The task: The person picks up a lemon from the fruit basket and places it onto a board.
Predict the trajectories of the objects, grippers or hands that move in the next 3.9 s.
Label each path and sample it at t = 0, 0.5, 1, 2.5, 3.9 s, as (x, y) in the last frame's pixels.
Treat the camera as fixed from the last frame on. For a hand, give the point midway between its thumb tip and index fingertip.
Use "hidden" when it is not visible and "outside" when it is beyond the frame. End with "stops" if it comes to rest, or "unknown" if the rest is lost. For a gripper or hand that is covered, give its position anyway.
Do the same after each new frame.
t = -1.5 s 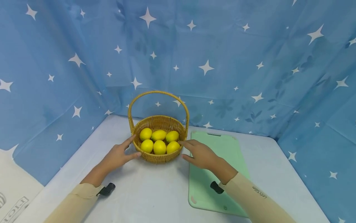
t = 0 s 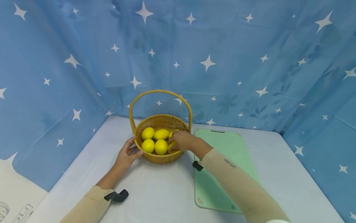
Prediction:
yellow lemon: (173, 147) (173, 145) (174, 142) (204, 138) (205, 137)
right hand: (170, 149) (172, 146) (174, 144) (204, 138) (204, 137)

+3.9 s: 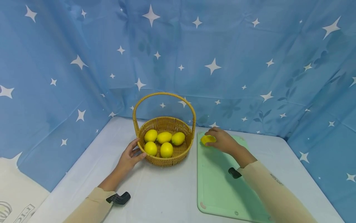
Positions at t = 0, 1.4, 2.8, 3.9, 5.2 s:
yellow lemon: (166, 150) (166, 150) (168, 148) (190, 148) (234, 148)
right hand: (207, 141) (170, 146) (168, 149) (189, 149) (234, 148)

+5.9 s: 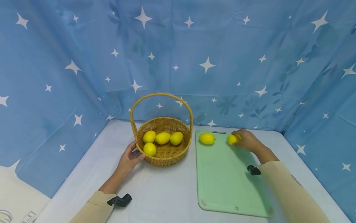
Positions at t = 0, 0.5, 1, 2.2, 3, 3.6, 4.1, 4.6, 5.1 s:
right hand: (235, 140) (235, 140) (235, 139) (233, 138) (217, 138) (188, 142) (166, 147) (155, 149) (153, 150)

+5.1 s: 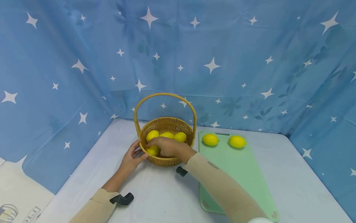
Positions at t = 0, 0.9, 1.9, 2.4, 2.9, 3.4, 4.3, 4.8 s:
yellow lemon: (153, 150) (158, 149) (174, 144) (188, 146) (198, 150) (208, 154) (213, 159) (213, 160)
right hand: (156, 150) (159, 150) (175, 146) (189, 148) (199, 152) (208, 155) (214, 160) (215, 161)

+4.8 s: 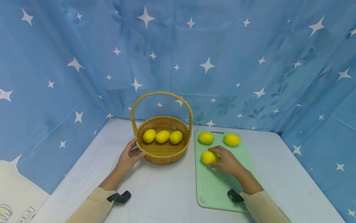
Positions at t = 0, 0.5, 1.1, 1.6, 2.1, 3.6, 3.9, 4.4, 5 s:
right hand: (211, 158) (210, 159) (209, 156) (207, 154) (207, 156) (173, 141) stops

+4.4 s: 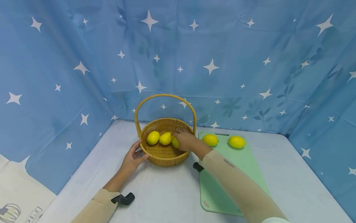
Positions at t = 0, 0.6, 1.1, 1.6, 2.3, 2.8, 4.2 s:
yellow lemon: (177, 142) (176, 144) (176, 144) (179, 143) (196, 141) (209, 143) (237, 157)
right hand: (177, 141) (176, 143) (177, 144) (180, 144) (196, 142) (209, 145) (239, 158)

